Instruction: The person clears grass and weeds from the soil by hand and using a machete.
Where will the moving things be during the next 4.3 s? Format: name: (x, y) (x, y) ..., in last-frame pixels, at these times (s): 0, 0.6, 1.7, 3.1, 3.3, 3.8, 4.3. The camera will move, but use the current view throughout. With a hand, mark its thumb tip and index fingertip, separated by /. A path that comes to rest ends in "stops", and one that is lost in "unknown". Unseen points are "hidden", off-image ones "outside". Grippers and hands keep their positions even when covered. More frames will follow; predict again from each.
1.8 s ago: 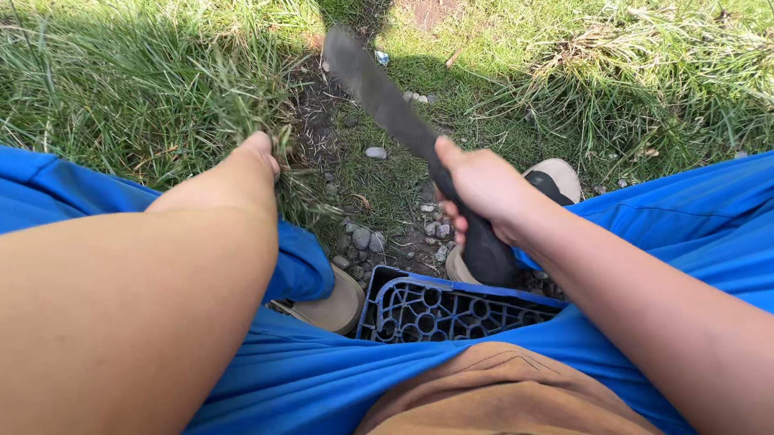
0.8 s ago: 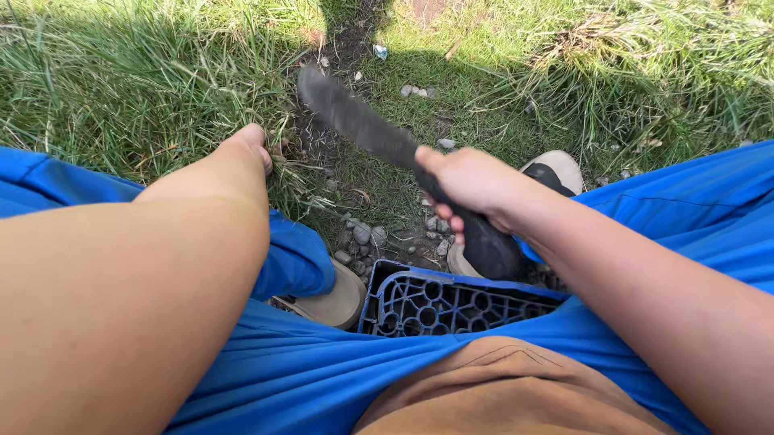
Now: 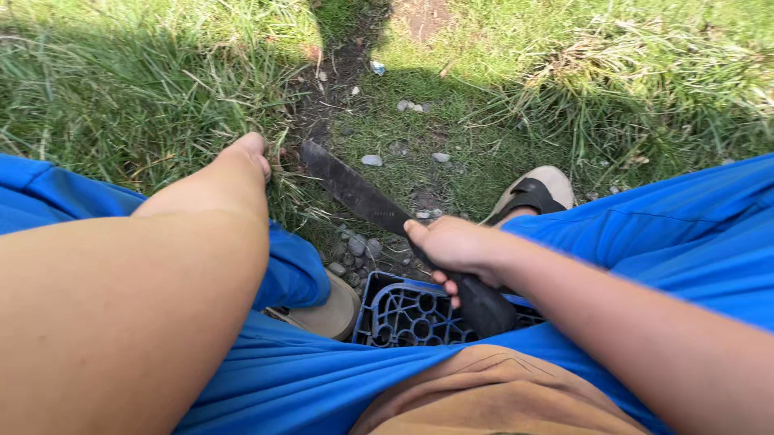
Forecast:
black-handled machete: (393, 220) (403, 205) (492, 153) (463, 131) (426, 139) (429, 135) (456, 114)
bunch of long green grass: (269, 145) (283, 150) (423, 138) hidden hidden hidden hidden
grass clump with roots: hidden hidden hidden (302, 102) (305, 103) (310, 111) (299, 122)
left hand: (266, 134)/(272, 141) (272, 136)/(278, 142) (444, 160)/(426, 160) (284, 122)/(271, 119) (291, 123)/(279, 122) (303, 126)/(295, 128) (288, 116)/(287, 121)
right hand: (405, 208)/(425, 254) (410, 201)/(429, 241) (499, 154)/(499, 189) (474, 139)/(478, 178) (432, 157)/(434, 194) (432, 153)/(427, 188) (461, 123)/(462, 158)

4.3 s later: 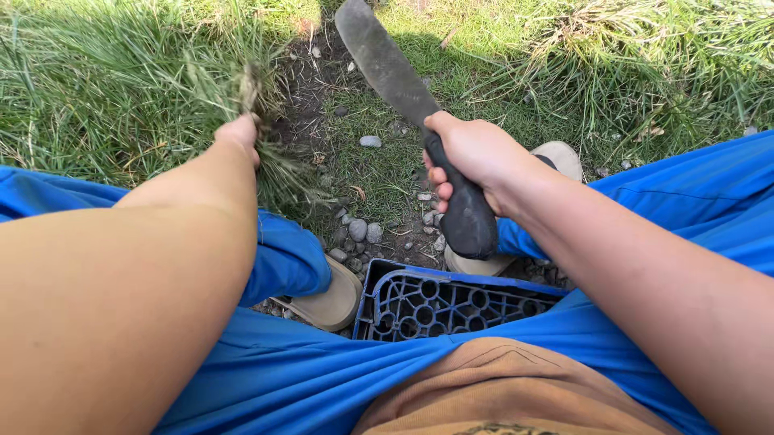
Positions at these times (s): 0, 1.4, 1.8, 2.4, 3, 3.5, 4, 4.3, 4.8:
black-handled machete: (422, 114) (582, 91) (448, 98) (388, 119) (364, 130) (360, 124) (362, 127) (360, 131) (360, 142)
grass clump with roots: (256, 127) (517, 80) hidden hidden hidden hidden hidden hidden hidden
small grass tuft: hidden hidden hidden hidden (206, 18) (206, 18) (208, 1) (208, 6) (183, 30)
left hand: (257, 117)/(256, 122) (254, 158)/(243, 165) (278, 136)/(277, 148) (323, 129)/(315, 126) (228, 125)/(223, 120) (285, 111)/(287, 84) (268, 96)/(261, 97) (272, 95)/(272, 97) (249, 101)/(241, 95)
right hand: (429, 123)/(430, 160) (582, 92)/(563, 131) (454, 99)/(447, 138) (393, 121)/(396, 160) (371, 133)/(375, 174) (365, 131)/(371, 171) (370, 135)/(378, 174) (368, 140)/(377, 176) (368, 142)/(381, 188)

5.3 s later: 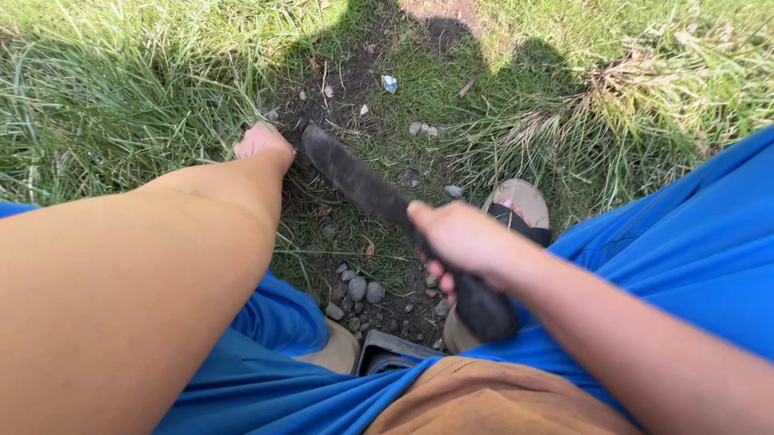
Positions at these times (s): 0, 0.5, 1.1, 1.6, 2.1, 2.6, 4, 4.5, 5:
black-handled machete: (400, 211) (404, 210) (407, 155) (412, 141) (403, 174) (398, 207) (436, 177) (427, 173) (421, 162)
small grass tuft: (256, 123) (255, 130) (264, 148) (269, 151) (273, 157) (275, 159) (316, 165) hidden hidden
grass tuft with pale roots: hidden hidden hidden hidden hidden hidden hidden (299, 107) (280, 160)
left hand: (280, 147)/(272, 142) (253, 124)/(244, 137) (296, 171)/(279, 170) (297, 172)/(281, 175) (295, 173)/(275, 175) (293, 174)/(272, 176) (317, 180)/(313, 172) (321, 139)/(320, 122) (284, 155)/(279, 157)
right hand: (411, 206)/(422, 255) (416, 204)/(436, 257) (424, 160)/(436, 213) (428, 152)/(436, 204) (410, 186)/(432, 238) (407, 211)/(427, 250) (443, 175)/(455, 219) (434, 174)/(446, 214) (439, 156)/(442, 214)

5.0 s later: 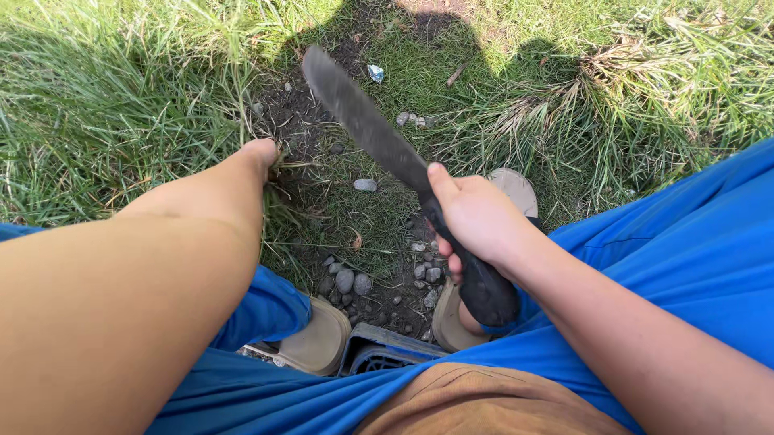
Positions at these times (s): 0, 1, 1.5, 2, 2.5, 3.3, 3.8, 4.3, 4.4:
black-handled machete: (415, 174) (420, 181) (403, 205) (400, 175) (442, 150) (437, 150) (431, 140) (423, 140) (419, 146)
grass tuft with pale roots: (273, 163) (281, 149) (250, 116) (238, 161) (299, 159) hidden hidden hidden hidden
left hand: (277, 158)/(272, 159) (296, 159)/(280, 149) (267, 150)/(264, 137) (242, 179)/(241, 186) (313, 163)/(303, 172) (338, 125)/(331, 123) (331, 95)/(332, 92) (356, 103)/(351, 103) (350, 94)/(350, 94)
right hand: (434, 168)/(436, 228) (434, 170)/(434, 224) (421, 200)/(432, 257) (417, 174)/(422, 231) (455, 145)/(448, 202) (448, 146)/(447, 197) (441, 138)/(439, 187) (433, 137)/(431, 187) (430, 142)/(430, 193)

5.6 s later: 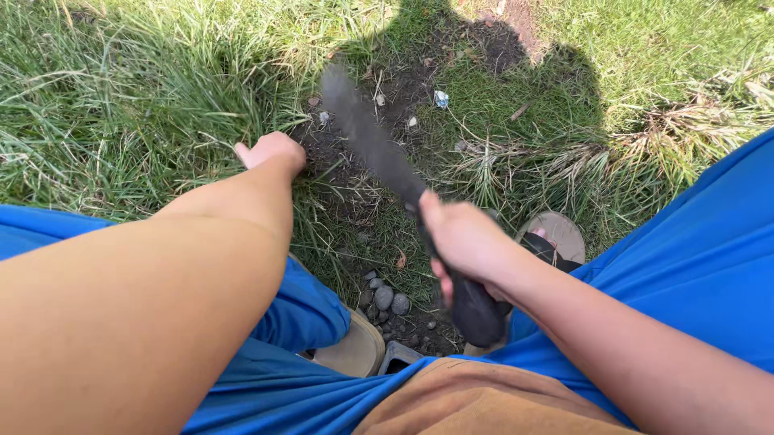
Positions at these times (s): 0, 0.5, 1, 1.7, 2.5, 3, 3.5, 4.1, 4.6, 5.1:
black-handled machete: (412, 193) (390, 237) (384, 244) (420, 168) (380, 232) (474, 168) (514, 155) (546, 119) (524, 128) (453, 175)
handful of long grass blades: (264, 127) (279, 137) (285, 170) (287, 177) (273, 161) (404, 142) (396, 145) (573, 118) (591, 132) (538, 145)
left hand: (290, 153)/(282, 156) (284, 158)/(284, 161) (283, 162)/(291, 161) (285, 170)/(289, 166) (273, 159)/(279, 162) (406, 199)/(403, 192) (404, 198)/(400, 160) (562, 100)/(542, 118) (487, 110)/(487, 141) (325, 169)/(318, 153)
right hand: (423, 194)/(427, 246) (403, 241)/(417, 285) (391, 252)/(403, 294) (434, 165)/(430, 221) (392, 236)/(407, 276) (460, 185)/(477, 205) (498, 170)/(510, 194) (527, 137)/(530, 163) (508, 144)/(510, 170) (442, 187)/(454, 210)

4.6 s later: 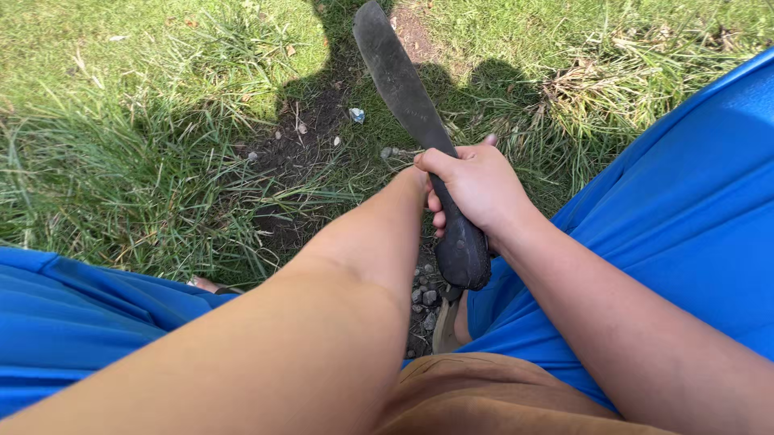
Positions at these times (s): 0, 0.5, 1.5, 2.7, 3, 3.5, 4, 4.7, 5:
black-handled machete: (433, 140) (374, 195) (367, 212) (328, 270) (353, 190) (402, 156) (410, 164) (376, 171) (393, 177)
handful of long grass blades: (496, 135) (450, 154) hidden hidden hidden hidden hidden hidden hidden
handful of green grass: hidden (226, 171) (200, 176) (225, 199) (244, 213) (307, 177) hidden hidden hidden
left hand: (416, 117)/(425, 146) (268, 198)/(258, 181) (225, 203)/(220, 202) (228, 196)/(230, 203) (228, 205)/(225, 212) (327, 171)/(319, 173) (328, 209)/(322, 203) (382, 159)/(379, 155) (242, 197)/(232, 175)
right hand: (421, 157)/(427, 183) (365, 209)/(382, 230) (376, 231)/(386, 252) (336, 277)/(361, 314) (366, 196)/(369, 238) (410, 164)/(409, 205) (414, 172)/(412, 210) (386, 183)/(388, 223) (402, 185)/(403, 224)

